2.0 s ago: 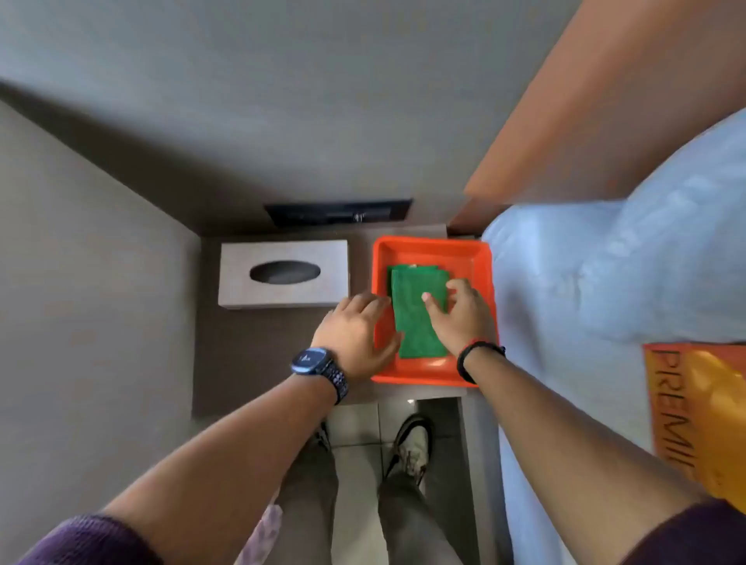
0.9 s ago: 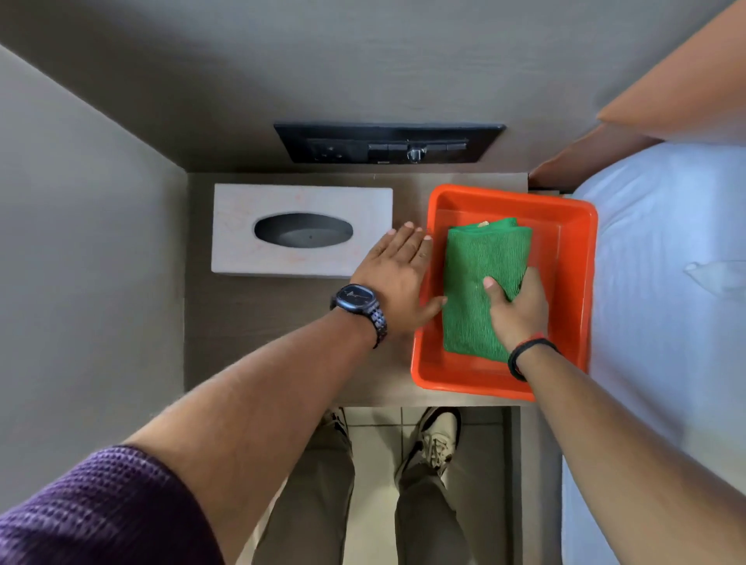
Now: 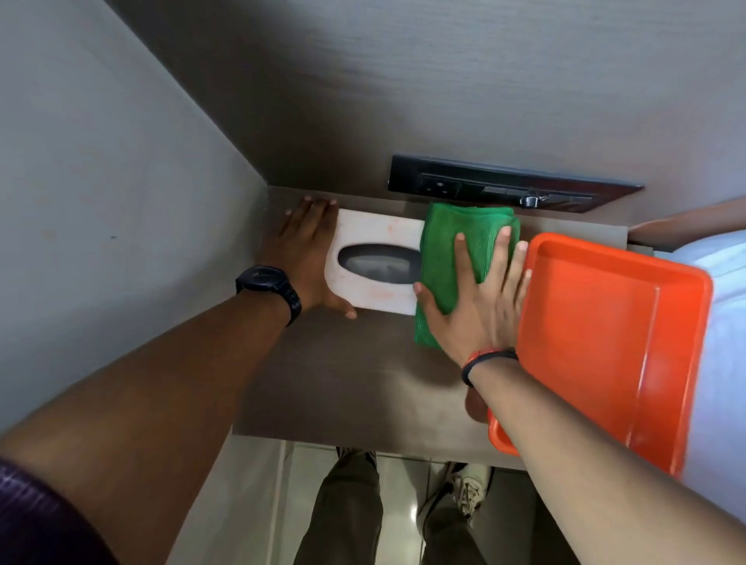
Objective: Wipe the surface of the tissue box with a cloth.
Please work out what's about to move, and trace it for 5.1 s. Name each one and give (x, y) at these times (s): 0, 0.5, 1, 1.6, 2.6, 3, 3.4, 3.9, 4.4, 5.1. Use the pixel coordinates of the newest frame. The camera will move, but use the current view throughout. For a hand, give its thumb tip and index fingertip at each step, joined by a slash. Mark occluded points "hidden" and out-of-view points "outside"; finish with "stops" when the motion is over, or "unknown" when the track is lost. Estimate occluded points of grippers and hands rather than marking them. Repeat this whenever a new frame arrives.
green cloth: (460, 268) (400, 250) (441, 252) (433, 257) (400, 251) (365, 245) (348, 248) (317, 248) (350, 258) (337, 283)
left hand: (354, 314)/(331, 199) (359, 313)/(334, 202) (356, 312)/(332, 198) (351, 313)/(329, 198) (441, 259)/(411, 205) (381, 259)/(375, 200) (362, 261)/(355, 207) (332, 253)/(320, 202) (365, 272)/(356, 216) (363, 238)/(397, 224)
right hand: (423, 284)/(464, 237) (381, 266)/(398, 223) (414, 265)/(446, 230) (423, 274)/(434, 239) (461, 258)/(472, 226) (460, 259)/(472, 226) (460, 260)/(472, 228) (461, 259)/(473, 228) (461, 259)/(473, 227) (329, 290)/(371, 279)

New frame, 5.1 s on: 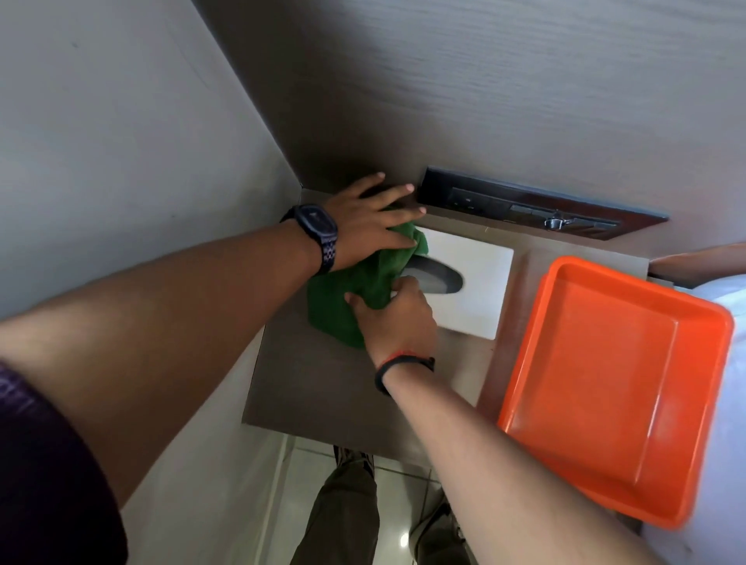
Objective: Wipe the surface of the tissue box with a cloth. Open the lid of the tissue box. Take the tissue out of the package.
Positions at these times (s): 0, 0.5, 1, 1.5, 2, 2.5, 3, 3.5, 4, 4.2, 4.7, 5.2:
green cloth: (359, 285) (389, 291) (589, 357) (578, 370) stops
white tissue box lid with oval slot: (422, 276) (422, 276) (422, 276) (422, 276) (414, 272) (412, 270) (415, 271) (419, 269) (400, 320) (385, 353) (381, 374) (381, 374)
left hand: (389, 244)/(422, 234) (387, 263)/(420, 240) (592, 372)/(623, 324) (554, 386)/(589, 341) (390, 246)/(366, 222) (375, 257)/(343, 234) (372, 255)/(336, 228) (372, 250)/(341, 223) (348, 303)/(310, 272) (337, 340)/(302, 314) (379, 336)/(328, 267) outside
right hand: (351, 291)/(392, 284) (404, 303)/(411, 294) (586, 377)/(597, 360) (563, 383)/(603, 349) (493, 296)/(517, 290) (458, 275)/(482, 282) (462, 278)/(482, 276) (466, 276)/(486, 273) (454, 332)/(486, 326) (437, 359)/(466, 342) (447, 357)/(513, 314) outside

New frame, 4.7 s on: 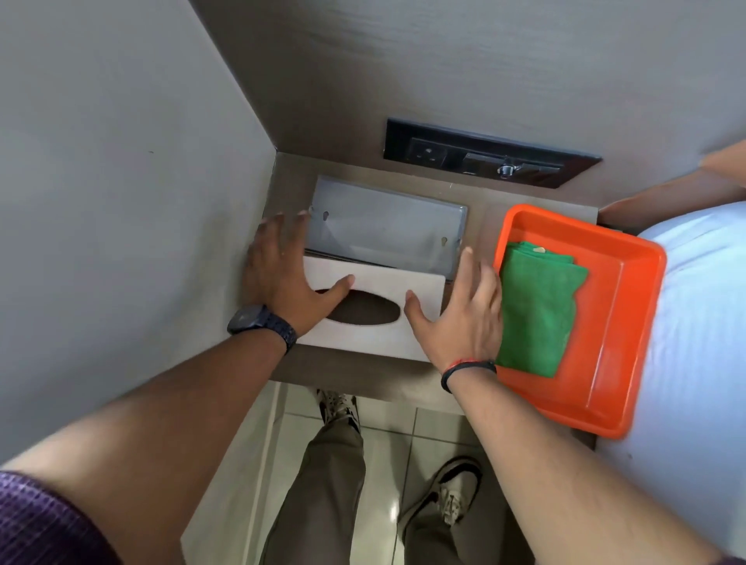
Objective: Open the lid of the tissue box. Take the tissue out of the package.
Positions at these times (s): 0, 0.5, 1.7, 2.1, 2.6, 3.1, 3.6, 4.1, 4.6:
left hand: (350, 276)/(301, 214) (728, 383)/(682, 383) unknown
right hand: (413, 292)/(470, 252) outside unknown

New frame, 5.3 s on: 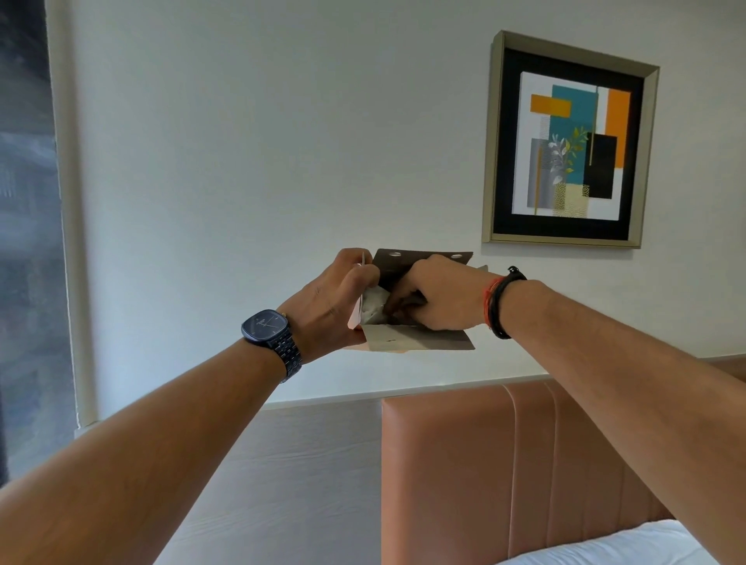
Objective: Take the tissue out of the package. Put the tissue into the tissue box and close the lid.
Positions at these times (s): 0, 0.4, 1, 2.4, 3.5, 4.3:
orange Premier tissue package: (402, 305) (406, 303) (407, 299) (396, 302) outside outside
stack of white tissues: (375, 305) (374, 304) (385, 287) (422, 209) outside outside
left hand: (380, 336)/(381, 276) (378, 332)/(375, 279) (379, 331)/(380, 254) (376, 301)/(323, 310) outside outside
right hand: (401, 306)/(379, 314) (390, 309)/(381, 309) (400, 285)/(385, 256) (478, 228)/(481, 216) outside outside

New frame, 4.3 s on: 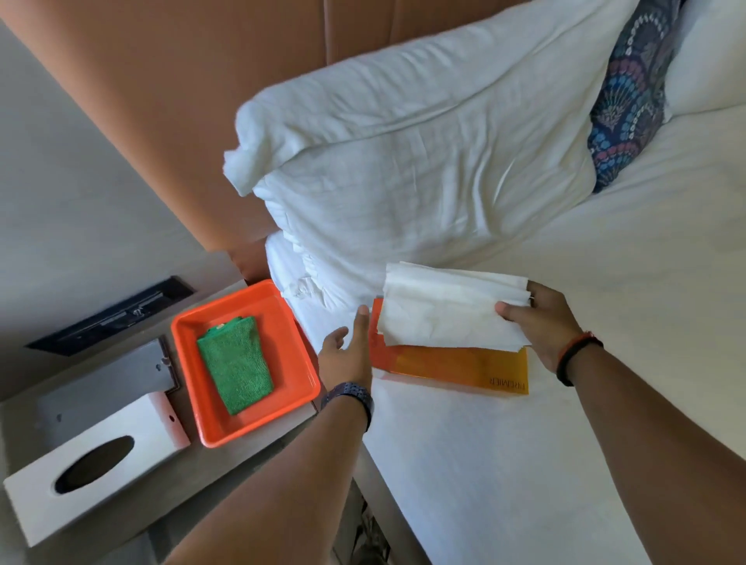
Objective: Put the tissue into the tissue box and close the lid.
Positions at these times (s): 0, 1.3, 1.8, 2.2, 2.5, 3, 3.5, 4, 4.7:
white tissue box lid with oval slot: (96, 465) (96, 465) (96, 465) (96, 465) (96, 465) (96, 465) (96, 465) (98, 464) (91, 408)
stack of white tissues: (455, 308) (70, 374) (105, 387) (105, 387) (103, 385) (99, 389) (105, 390) (74, 394) (74, 394)
left hand: (365, 305)/(348, 324) (19, 378)/(49, 376) (85, 396)/(74, 393) (87, 395)/(67, 395) (82, 399)/(60, 373) (79, 409)/(76, 374) (76, 398)/(88, 375) (69, 452)/outside (38, 420)/(16, 419)
right hand: (497, 305)/(495, 285) (113, 355)/(105, 346) (134, 369)/(141, 360) (132, 365)/(146, 352) (130, 366)/(136, 343) (110, 372)/(120, 366) (130, 378)/(118, 369) (120, 419)/(156, 399) (123, 390)/(154, 376)

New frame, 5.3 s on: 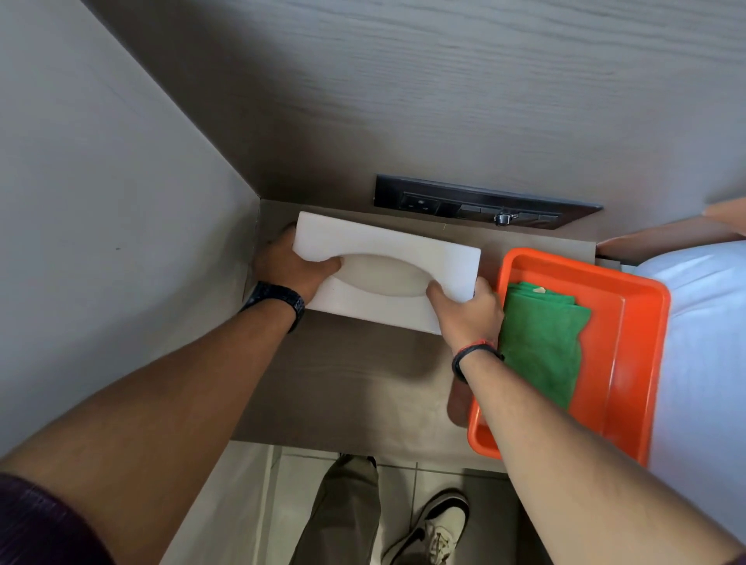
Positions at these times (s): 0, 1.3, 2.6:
left hand: (343, 256)/(315, 228) (343, 258)/(317, 246) (367, 313)/(354, 224)
right hand: (429, 278)/(449, 286) (429, 278)/(455, 284) (382, 271)/(380, 273)

